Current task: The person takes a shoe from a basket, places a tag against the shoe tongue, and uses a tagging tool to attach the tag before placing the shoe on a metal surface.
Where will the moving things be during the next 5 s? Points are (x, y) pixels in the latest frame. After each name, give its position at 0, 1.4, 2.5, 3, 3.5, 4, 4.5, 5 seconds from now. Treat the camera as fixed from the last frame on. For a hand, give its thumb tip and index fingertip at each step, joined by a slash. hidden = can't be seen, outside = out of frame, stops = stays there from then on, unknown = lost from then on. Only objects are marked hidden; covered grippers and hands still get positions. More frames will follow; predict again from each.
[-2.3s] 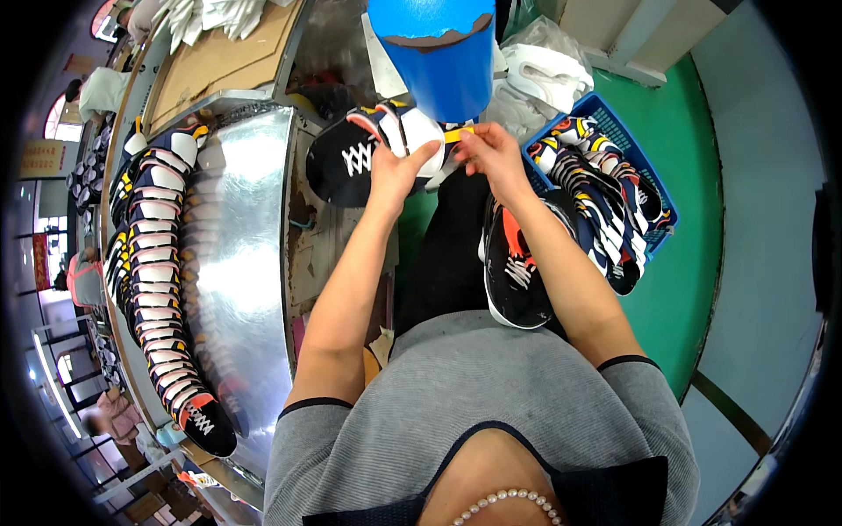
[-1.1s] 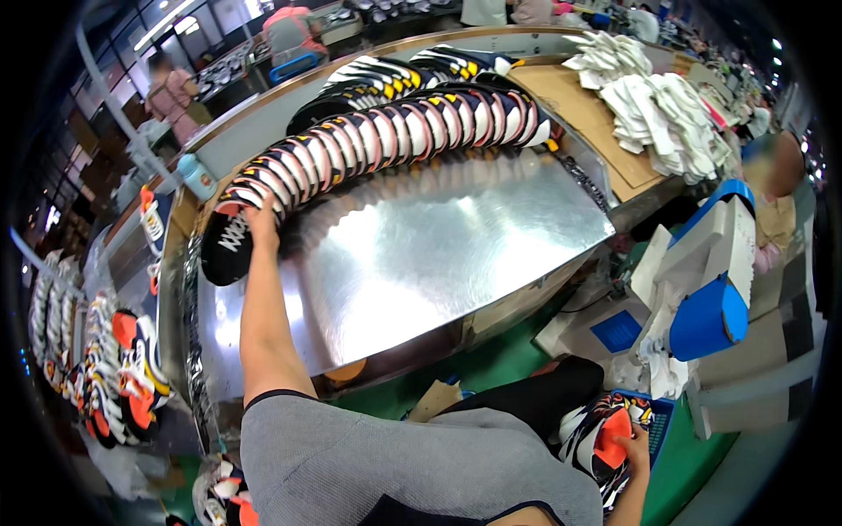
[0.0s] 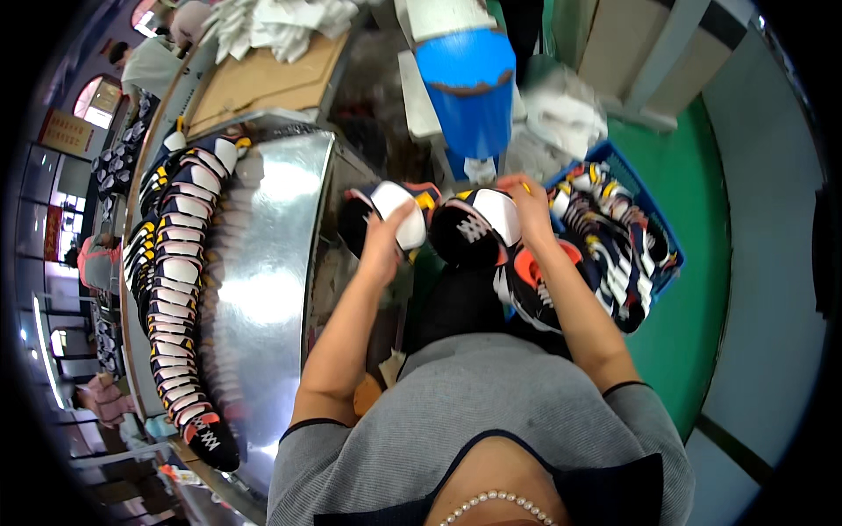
bunch of black, navy and white shoe uppers: (441, 221) (475, 226) (449, 199) (313, 282) (235, 472) (219, 456) stops
bunch of black, navy and white shoe uppers: (539, 287) (539, 287) (539, 287) (536, 282) (552, 259) (524, 241) (454, 244) (455, 197)
left hand: (411, 206)/(411, 202) (451, 156)/(460, 158) (440, 170)/(447, 170) (317, 274)/(315, 246) (208, 441)/(207, 452) (248, 377)/(236, 375) (459, 219)/(475, 226) (449, 189)/(448, 184)
right hand: (505, 186)/(499, 184) (481, 160)/(481, 172) (492, 164)/(489, 173) (540, 253)/(527, 225) (563, 234)/(559, 210) (568, 210)/(576, 182) (502, 204)/(506, 194) (461, 194)/(474, 182)

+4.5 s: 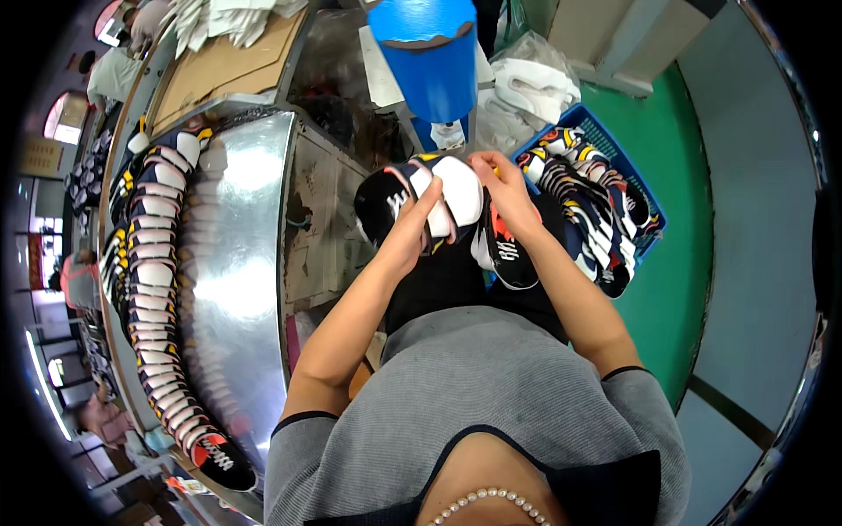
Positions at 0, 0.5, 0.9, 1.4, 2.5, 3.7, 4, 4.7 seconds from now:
bunch of black, navy and white shoe uppers: (421, 204) (417, 158) (446, 169) (396, 202) (402, 170) (223, 475) (226, 467) (226, 467)
bunch of black, navy and white shoe uppers: (509, 250) (509, 250) (509, 250) (509, 250) (509, 250) (536, 215) (511, 216) (515, 224)
left hand: (428, 179)/(446, 187) (416, 149)/(415, 146) (424, 136)/(420, 132) (408, 188)/(404, 181) (381, 137)/(395, 137) (198, 439)/(198, 439) (213, 395)/(203, 394) (522, 196)/(527, 195)
right hand: (473, 162)/(477, 152) (429, 155)/(442, 142) (455, 132)/(455, 136) (505, 151)/(499, 147) (472, 119)/(470, 118) (559, 164)/(560, 143) (551, 165)/(569, 136) (557, 184)/(566, 170)

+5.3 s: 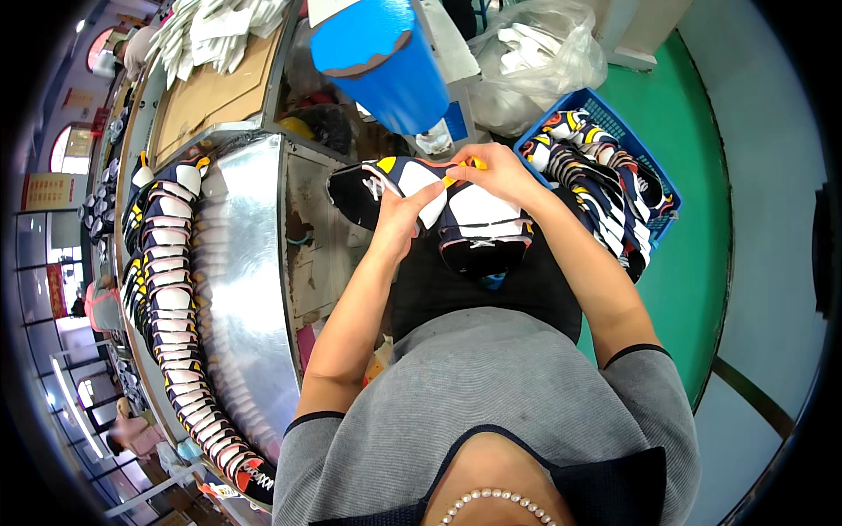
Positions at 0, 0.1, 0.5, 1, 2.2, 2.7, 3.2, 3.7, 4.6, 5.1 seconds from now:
bunch of black, navy and white shoe uppers: (441, 210) (438, 203) (449, 183) (440, 204) (436, 186) (364, 191) (361, 177) (399, 165) (284, 491) hidden
left hand: (438, 182)/(431, 171) (429, 173)/(423, 163) (399, 127)/(414, 125) (448, 189)/(452, 183) (365, 178)/(369, 172) (412, 174)/(394, 155) (404, 156)/(393, 142) (384, 134)/(397, 132) (248, 464)/(265, 479) (234, 423)/(231, 436)
right hand: (455, 174)/(459, 164) (449, 165)/(452, 163) (443, 128)/(447, 134) (500, 124)/(496, 128) (491, 107)/(489, 121) (440, 136)/(439, 143) (441, 138)/(444, 143) (441, 116)/(443, 124) (476, 209)/(480, 211) (610, 244)/(613, 244)

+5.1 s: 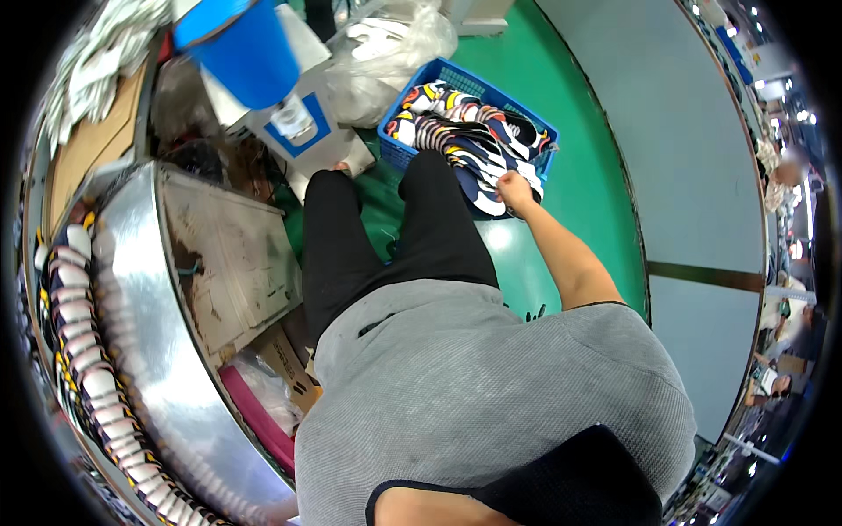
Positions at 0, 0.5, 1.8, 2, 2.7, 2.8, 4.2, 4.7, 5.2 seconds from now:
long nested stack of shoe uppers: (484, 164) (484, 164) (470, 151) (494, 146) (551, 151) (541, 146) (368, 204) stops
bunch of black, navy and white shoe uppers: hidden hidden hidden hidden hidden hidden (334, 257) (250, 213) (234, 209)
left hand: (214, 505)/(220, 520) (361, 187)/(358, 171) (431, 128)/(432, 113) (451, 122)/(454, 105) outside/(544, 37) (500, 24)/(514, 49) (366, 202)/(380, 217) (259, 216)/(279, 199) (239, 196)/(242, 186)
right hand: (495, 183)/(498, 182) (451, 193)/(445, 171) (481, 142)/(469, 126) (512, 135)/(495, 116) (572, 185)/(569, 168) (561, 185)/(559, 156) (384, 176)/(375, 167) (296, 154)/(290, 158) (261, 178)/(269, 156)

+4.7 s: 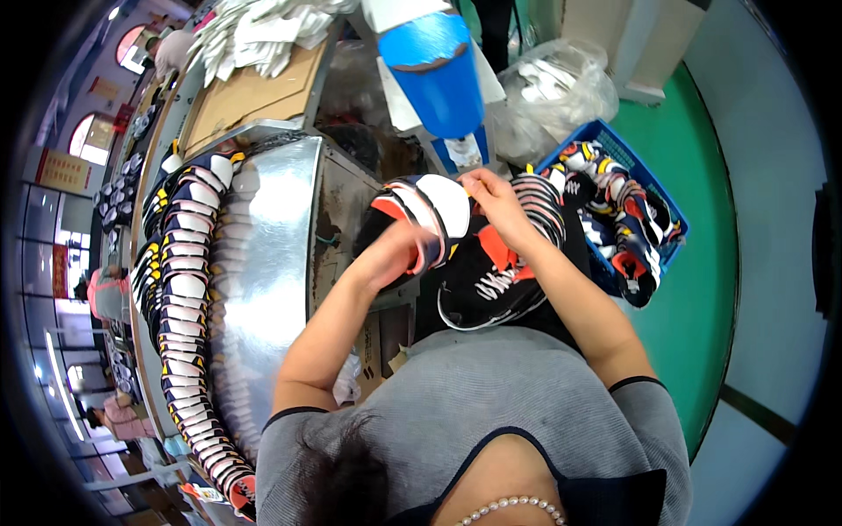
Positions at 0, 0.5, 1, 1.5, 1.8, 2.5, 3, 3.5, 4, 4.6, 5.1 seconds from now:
long nested stack of shoe uppers: (510, 256) (510, 256) (510, 256) (510, 256) (510, 256) (510, 245) (521, 231) (532, 231) stops
bunch of black, navy and white shoe uppers: (414, 221) (398, 211) (449, 183) (428, 209) (406, 182) (324, 189) (222, 228) (224, 210) stops
bunch of black, navy and white shoe uppers: hidden hidden hidden hidden hidden hidden (513, 265) (410, 229) (423, 200) (459, 190) (469, 197)
left hand: (421, 227)/(441, 217) (406, 200)/(409, 190) (448, 153)/(453, 150) (419, 204)/(421, 199) (444, 181)/(434, 166) (339, 190)/(341, 176) (240, 174)/(227, 177) (445, 186)/(466, 189) (420, 168)/(428, 169) (439, 155)/(445, 155) (443, 148)/(449, 153)
right hand: (467, 184)/(459, 184) (430, 192)/(441, 175) (475, 150)/(476, 155) (493, 157)/(489, 156) (472, 161)/(469, 163) (532, 230)/(533, 201) (537, 235)/(540, 212) (464, 215)/(493, 166) (456, 192)/(464, 180) (474, 154)/(475, 160) (471, 145)/(471, 151)

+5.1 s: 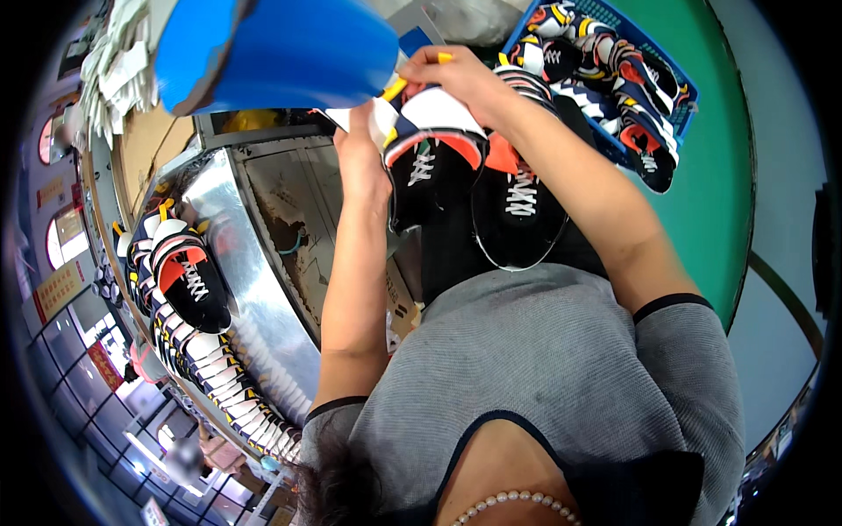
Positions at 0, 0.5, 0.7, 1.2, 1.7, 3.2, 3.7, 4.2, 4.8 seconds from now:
bunch of black, navy and white shoe uppers: (421, 151) (415, 171) (377, 209) (327, 151) (357, 164) (202, 311) stops
bunch of black, navy and white shoe uppers: hidden hidden hidden hidden hidden (409, 191) (361, 159) (407, 119) (374, 205)
left hand: (363, 95)/(378, 91) (312, 171)/(330, 151) (401, 172)/(393, 153) (374, 117)/(353, 99) (321, 129)/(341, 112) (399, 153)/(425, 132) (369, 132)/(371, 120) (364, 91)/(375, 82) (412, 162)/(402, 142)
right hand: (399, 74)/(404, 80) (490, 43)/(488, 57) (425, 87)/(424, 102) (405, 81)/(416, 85) (460, 79)/(467, 64) (439, 125)/(451, 78) (393, 126)/(404, 96) (403, 64)/(408, 72) (396, 106)/(405, 110)

